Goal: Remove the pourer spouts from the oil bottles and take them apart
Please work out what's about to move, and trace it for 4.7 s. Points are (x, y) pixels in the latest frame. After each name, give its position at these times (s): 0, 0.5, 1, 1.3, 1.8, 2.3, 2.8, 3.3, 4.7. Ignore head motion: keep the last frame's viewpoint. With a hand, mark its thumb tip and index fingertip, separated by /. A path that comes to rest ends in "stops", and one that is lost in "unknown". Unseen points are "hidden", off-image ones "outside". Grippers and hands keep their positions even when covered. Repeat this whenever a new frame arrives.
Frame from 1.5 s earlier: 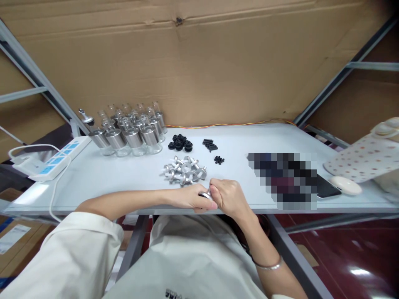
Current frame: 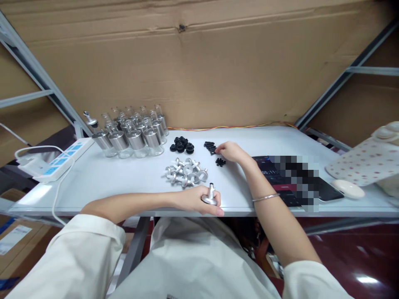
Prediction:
metal pourer spout: (209, 198) (209, 193) (215, 194) (216, 193) (215, 196) (215, 196) (215, 196) (215, 196) (219, 184)
left hand: (227, 220)/(214, 210) (219, 211)/(215, 202) (226, 211)/(224, 205) (229, 209)/(222, 205) (228, 211)/(224, 204) (225, 212)/(224, 204) (225, 211)/(224, 204) (225, 211)/(224, 204) (215, 192)/(214, 183)
right hand: (223, 153)/(215, 154) (209, 164)/(204, 170) (218, 177)/(208, 184) (216, 176)/(208, 184) (234, 167)/(230, 163) (229, 167)/(224, 165) (229, 171)/(224, 167) (227, 171)/(223, 172) (223, 182)/(226, 193)

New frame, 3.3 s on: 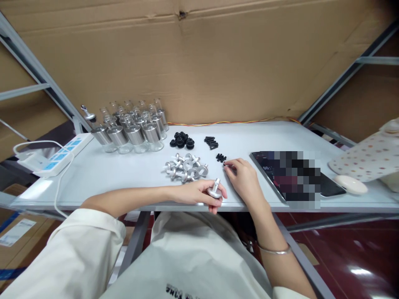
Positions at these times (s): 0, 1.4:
metal pourer spout: (214, 191) (219, 179)
left hand: (225, 206)/(224, 199) (215, 187)/(214, 179)
right hand: (227, 167)/(223, 167) (223, 177)/(226, 188)

